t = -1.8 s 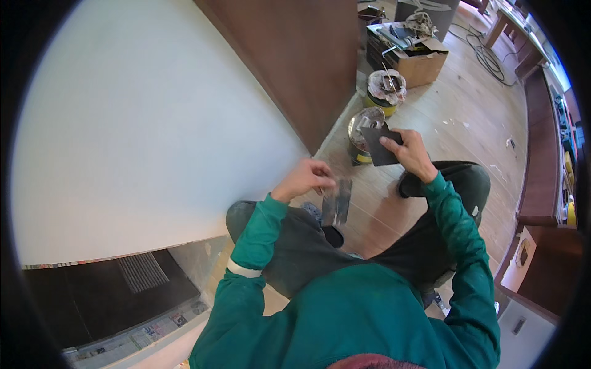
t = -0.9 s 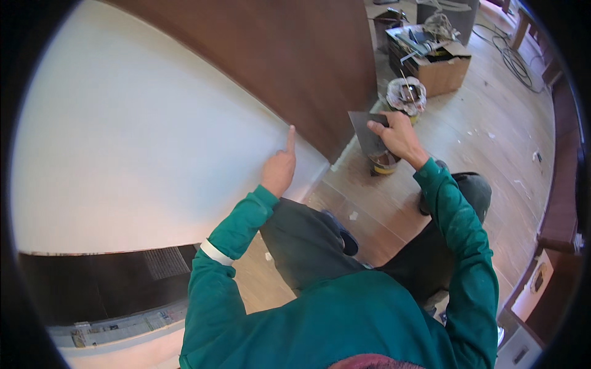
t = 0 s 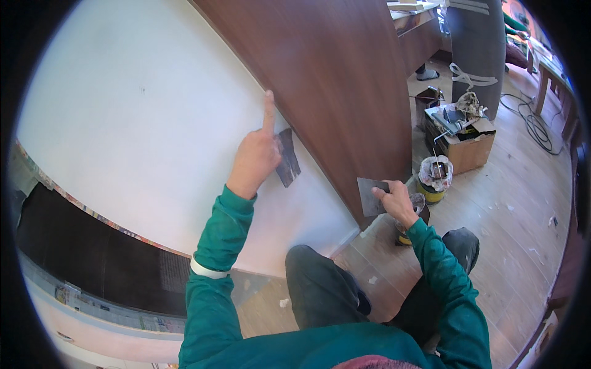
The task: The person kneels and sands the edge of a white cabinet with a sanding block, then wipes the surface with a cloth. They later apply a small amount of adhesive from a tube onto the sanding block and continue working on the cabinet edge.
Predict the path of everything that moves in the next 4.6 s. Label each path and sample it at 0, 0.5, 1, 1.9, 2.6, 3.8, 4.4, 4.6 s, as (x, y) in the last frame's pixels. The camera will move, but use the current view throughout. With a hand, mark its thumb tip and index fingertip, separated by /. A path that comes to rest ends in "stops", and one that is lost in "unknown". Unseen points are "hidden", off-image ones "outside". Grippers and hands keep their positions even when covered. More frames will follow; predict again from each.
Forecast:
worn stained metal scraper blade: (286, 158) (310, 179) (250, 72) (286, 144) (325, 216) (336, 251) (346, 252) (348, 251)
wide gray metal scraper blade: (371, 196) (372, 197) (372, 195) (370, 196) (370, 199) (384, 266) (396, 233) (406, 231)
left hand: (273, 144)/(265, 93) (295, 166)/(292, 139) (212, 44)/(218, 44) (269, 94)/(266, 107) (323, 176)/(320, 181) (361, 221)/(353, 223) (368, 228)/(361, 228) (366, 232)/(360, 233)
right hand: (375, 190)/(379, 186) (376, 189)/(380, 183) (373, 189)/(376, 184) (374, 189)/(380, 182) (376, 190)/(384, 183) (388, 258)/(388, 262) (395, 239)/(398, 235) (405, 231)/(410, 235)

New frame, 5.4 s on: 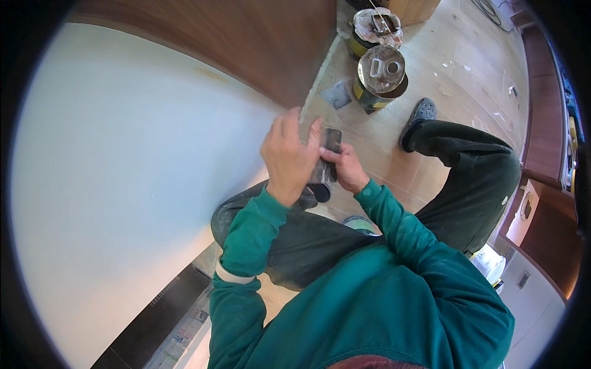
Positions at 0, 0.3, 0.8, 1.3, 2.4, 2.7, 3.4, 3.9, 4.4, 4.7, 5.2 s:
worn stained metal scraper blade: (327, 157) (326, 143) (284, 132) (277, 133) (305, 136) (303, 114) (280, 128) (267, 122) (254, 122) (253, 127) (276, 127)
left hand: (322, 123)/(307, 117) (368, 176)/(362, 158) (354, 177)/(346, 151) (347, 174)/(339, 149) (340, 171)/(332, 150) (341, 168)/(334, 149) (342, 170)/(334, 149) (341, 166)/(331, 148) (346, 160)/(335, 143) (348, 161)/(338, 145) (351, 162)/(342, 145)
right hand: (320, 149)/(315, 146) (320, 135)/(315, 139) (291, 117)/(283, 125) (289, 114)/(277, 121) (301, 121)/(303, 129) (290, 109)/(297, 112) (286, 108)/(279, 115) (281, 98)/(274, 101) (272, 98)/(272, 101) (276, 99)/(275, 105) (287, 108)/(286, 115)

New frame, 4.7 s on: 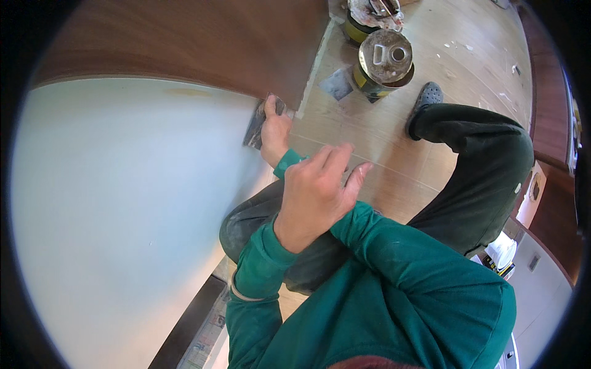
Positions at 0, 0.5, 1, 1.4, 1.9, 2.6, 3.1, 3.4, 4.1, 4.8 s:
worn stained metal scraper blade: (258, 125) (281, 121) (312, 106) (301, 87) (282, 63) (245, 11) (264, 52) (213, 36) (183, 19) hidden
left hand: (370, 168)/(358, 150) (372, 168)/(363, 150) (375, 164)/(364, 147) (374, 150)/(361, 137) (375, 147)/(361, 135) (372, 143)/(357, 139) (369, 147)/(355, 143) (352, 153)/(340, 156) (330, 154)/(319, 163) (307, 126)/(298, 132)
right hand: (281, 93)/(280, 98) (292, 100)/(292, 107) (298, 104)/(307, 109) (285, 95)/(300, 83) (255, 81)/(277, 62) (201, 47)/(238, 18) (232, 74)/(258, 50) (173, 56)/(203, 42) (118, 36)/(162, 15) unknown

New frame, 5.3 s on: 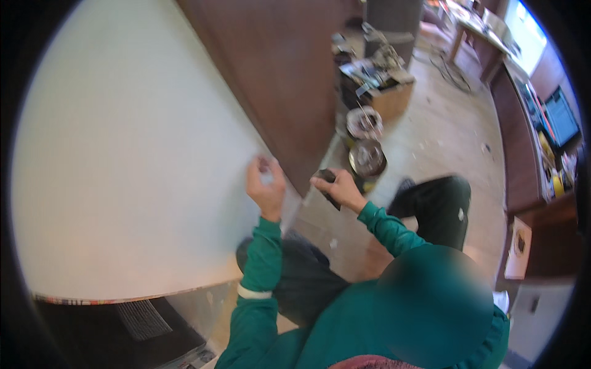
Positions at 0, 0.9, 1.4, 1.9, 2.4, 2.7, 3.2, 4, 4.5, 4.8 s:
left hand: (277, 159)/(269, 154) (306, 161)/(270, 144) (304, 163)/(271, 147) (309, 171)/(277, 161) (309, 175)/(289, 171) (308, 171)/(298, 174) (307, 169)/(299, 169) (305, 167)/(300, 165) (320, 173)/(312, 170) (387, 206)/(398, 190)
right hand: (319, 178)/(323, 176) (366, 149)/(370, 144) (363, 148)/(365, 143) (395, 135)/(401, 129) (440, 174)/(445, 174) (445, 173)/(448, 176) (450, 176)/(451, 177) (450, 174)/(453, 176) (457, 176)/(458, 177) (459, 178)/(460, 179)

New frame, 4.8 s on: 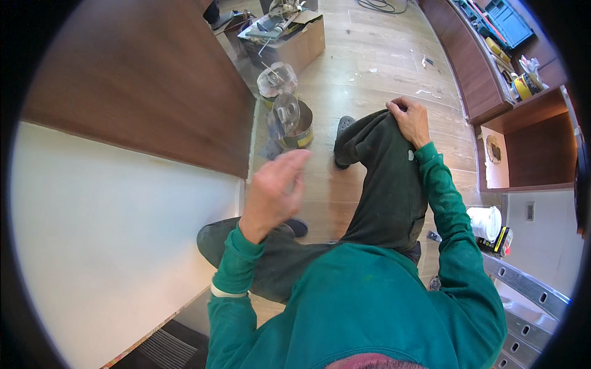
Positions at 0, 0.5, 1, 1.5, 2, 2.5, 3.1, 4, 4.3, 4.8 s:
stained beige cloth: hidden hidden hidden hidden hidden (250, 18) (245, 17) (238, 12) (238, 1) (279, 27)
left hand: (298, 176)/(303, 154) (442, 313)/(459, 314) (279, 176)/(276, 160) (239, 95)/(234, 97) (262, 31)/(258, 29) (251, 32)/(243, 36) (246, 23)/(242, 24) (242, 9)/(237, 9) (232, 1)/(227, 0) (255, 20)/(251, 16)
right hand: (390, 103)/(393, 103) (389, 104)/(392, 104) (408, 119)/(408, 119) (302, 100)/(303, 96) (295, 104)/(291, 97) (301, 85)/(295, 77) (298, 84)/(296, 80) (303, 91)/(297, 82) (299, 94)/(297, 86) (301, 22)/(295, 27)

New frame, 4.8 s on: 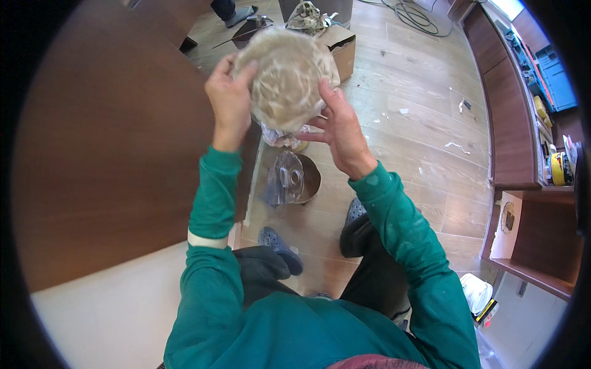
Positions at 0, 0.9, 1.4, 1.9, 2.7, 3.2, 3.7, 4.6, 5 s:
stained beige cloth: (286, 79) (369, 251) (334, 198) (310, 194) (304, 209) (314, 228) (316, 208) (320, 201) (337, 197)
round metal can lid with handle: (289, 177) (289, 177) (289, 177) (290, 176) (290, 173) (294, 187) (297, 192) (295, 171) (302, 157)
left hand: (252, 63)/(247, 53) (170, 251)/(173, 244) (215, 218)/(213, 213) (284, 204)/(272, 200) (290, 198)/(285, 189) (285, 217)/(287, 205) (288, 225)/(290, 207) (287, 200)/(286, 191) (297, 182)/(297, 178)
right hand: (320, 86)/(313, 79) (373, 254)/(372, 228) (329, 187)/(332, 182) (310, 205)/(307, 191) (306, 218)/(302, 205) (310, 217)/(310, 210) (310, 198)/(315, 193) (312, 189)/(313, 182) (337, 182)/(329, 176)

